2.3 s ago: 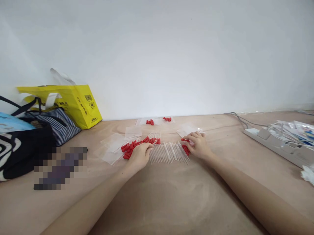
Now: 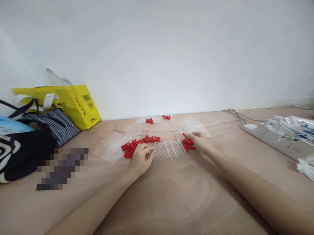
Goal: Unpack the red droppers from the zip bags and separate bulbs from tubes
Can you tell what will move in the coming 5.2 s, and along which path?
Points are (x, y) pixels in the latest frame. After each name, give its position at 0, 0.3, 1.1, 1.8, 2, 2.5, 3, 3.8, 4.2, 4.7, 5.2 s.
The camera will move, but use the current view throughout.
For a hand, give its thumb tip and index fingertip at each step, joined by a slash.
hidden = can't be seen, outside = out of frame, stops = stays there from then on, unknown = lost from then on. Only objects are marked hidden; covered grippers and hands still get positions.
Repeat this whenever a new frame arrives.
red dropper bulb: (185, 136) (161, 145) (158, 153) (157, 155) (145, 152) (125, 141) hidden hidden hidden hidden hidden
clear dropper tube: hidden (167, 148) (162, 153) (162, 155) (167, 149) (170, 145) hidden hidden hidden hidden hidden
red dropper bulb: hidden hidden hidden hidden hidden hidden hidden (184, 137) (160, 145) (163, 151) (161, 154)
clear dropper tube: hidden hidden hidden hidden hidden hidden hidden (182, 130) (167, 146) (167, 151) (165, 153)
left hand: (154, 151)/(156, 152) (163, 146)/(164, 145) (156, 153)/(160, 151) (149, 155)/(157, 155) (143, 150)/(146, 150) (126, 143)/(123, 143) (122, 145)/(118, 148) (140, 146)/(139, 148) (159, 147)/(161, 146) (160, 152)/(163, 152) (154, 154)/(161, 155)
right hand: (186, 136)/(187, 141) (165, 150)/(166, 153) (165, 153)/(161, 153) (167, 154)/(165, 155) (170, 149)/(169, 149) (172, 150)/(169, 148) (193, 135)/(190, 135) (182, 130)/(181, 130) (169, 141)/(172, 140) (168, 152)/(164, 152) (169, 153)/(165, 154)

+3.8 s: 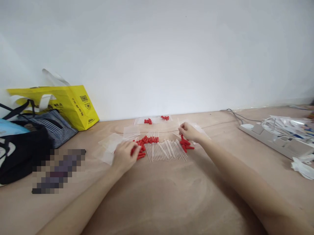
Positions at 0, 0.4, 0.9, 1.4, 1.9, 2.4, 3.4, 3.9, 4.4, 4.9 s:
red dropper bulb: (183, 137) (158, 146) (161, 152) (160, 154) (140, 149) (134, 151) hidden hidden hidden hidden
clear dropper tube: (181, 131) (165, 147) (166, 152) (164, 154) (173, 138) (174, 143) hidden hidden hidden hidden
red dropper bulb: hidden hidden hidden hidden hidden hidden (150, 147) (156, 147) (159, 153) (160, 155)
clear dropper tube: hidden hidden hidden hidden hidden hidden hidden (163, 146) (164, 152) (164, 154)
left hand: (138, 147)/(137, 149) (158, 148)/(159, 147) (159, 153)/(161, 153) (152, 155)/(159, 155) (144, 151)/(145, 147) (136, 154)/(138, 153) (155, 152)/(156, 147) (156, 147)/(157, 145) (158, 153)/(162, 150) (155, 154)/(160, 156)
right hand: (180, 130)/(180, 131) (168, 142)/(170, 141) (167, 153)/(163, 153) (167, 154)/(164, 155) (175, 139)/(172, 140) (174, 140)/(175, 138) (173, 135)/(172, 140) (171, 142)/(172, 139) (166, 153)/(164, 153) (167, 153)/(165, 155)

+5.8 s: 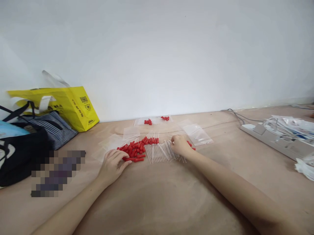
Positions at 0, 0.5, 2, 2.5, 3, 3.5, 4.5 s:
red dropper bulb: hidden hidden (164, 153) (163, 156) (146, 146) (130, 157) hidden
clear dropper tube: hidden hidden (169, 153) (168, 155) (177, 140) (177, 143) hidden
left hand: (130, 160)/(128, 159) (130, 162)/(126, 156) (164, 154)/(166, 150) (161, 155)/(166, 155) (146, 147)/(147, 143) (133, 157)/(132, 157) (127, 153)/(126, 152)
right hand: (173, 144)/(172, 143) (176, 140)/(176, 138) (169, 153)/(167, 152) (169, 155)/(165, 156) (178, 139)/(176, 141) (176, 143)/(176, 140) (158, 139)/(153, 139)

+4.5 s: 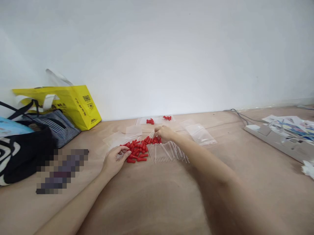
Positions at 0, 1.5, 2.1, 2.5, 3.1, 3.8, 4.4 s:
red dropper bulb: (156, 140) (166, 153) (148, 146) (144, 147) hidden hidden hidden
clear dropper tube: (157, 134) (170, 152) (178, 141) (182, 137) hidden hidden hidden
left hand: (130, 151)/(129, 151) (166, 153)/(168, 151) (149, 147)/(150, 145) (146, 147)/(145, 145) (153, 144)/(153, 140) (160, 137)/(156, 138) (159, 134)/(155, 133)
right hand: (160, 139)/(155, 138) (171, 154)/(168, 153) (178, 144)/(174, 142) (182, 136)/(181, 133) (171, 137)/(169, 137) (191, 139)/(190, 139) (182, 133)/(181, 134)

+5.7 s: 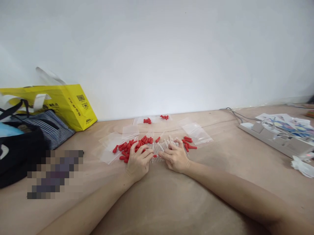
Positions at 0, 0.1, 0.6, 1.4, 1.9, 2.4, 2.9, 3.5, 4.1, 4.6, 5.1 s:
red dropper bulb: (155, 156) (155, 156) (148, 151) (119, 147) hidden hidden hidden hidden hidden hidden hidden
clear dropper tube: (160, 155) (160, 155) (162, 145) (173, 138) (173, 136) hidden hidden hidden hidden hidden hidden
red dropper bulb: (158, 140) (158, 140) (158, 140) (158, 140) (158, 140) (158, 140) (155, 135) (162, 153) (155, 152) (116, 149) (117, 150)
clear dropper tube: (162, 134) (162, 134) (162, 134) (162, 134) (162, 134) (162, 134) (161, 133) (166, 153) (169, 152) (172, 131) hidden
left hand: (148, 156)/(155, 157) (147, 157)/(155, 157) (144, 151)/(146, 151) (122, 145)/(119, 148) (138, 149)/(137, 145) (147, 155)/(147, 155) (147, 155)/(147, 154) (161, 154)/(163, 151) (154, 153)/(156, 153) (120, 148)/(119, 148) (121, 150)/(115, 155)
right hand: (164, 155)/(160, 156) (164, 155)/(160, 155) (166, 149)/(162, 146) (175, 140)/(174, 137) (173, 134)/(174, 133) (164, 138)/(162, 137) (162, 133)/(161, 133) (168, 154)/(165, 154) (167, 152)/(171, 153) (173, 132)/(172, 129) unknown

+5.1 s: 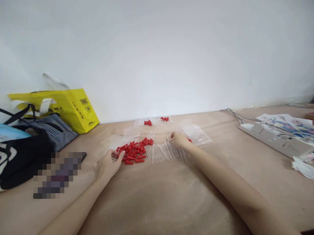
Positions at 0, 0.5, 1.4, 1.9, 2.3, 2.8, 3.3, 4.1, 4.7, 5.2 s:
red dropper bulb: (151, 142) (151, 142) (162, 146) (162, 156) (161, 158) (149, 153) (128, 141) (132, 139) hidden hidden
clear dropper tube: hidden (153, 136) (170, 146) (167, 157) (166, 157) (171, 151) (165, 140) hidden hidden hidden
red-bulbed clear dropper: hidden hidden hidden hidden hidden (150, 140) (150, 140) (151, 139) (157, 143) (161, 161)
left hand: (123, 152)/(116, 157) (141, 158)/(139, 159) (155, 152)/(157, 145) (161, 156)/(163, 157) (160, 156)/(162, 158) (149, 154)/(153, 155) (129, 142)/(128, 141) (132, 139)/(131, 139) (151, 146)/(152, 141) (163, 162)/(162, 161)

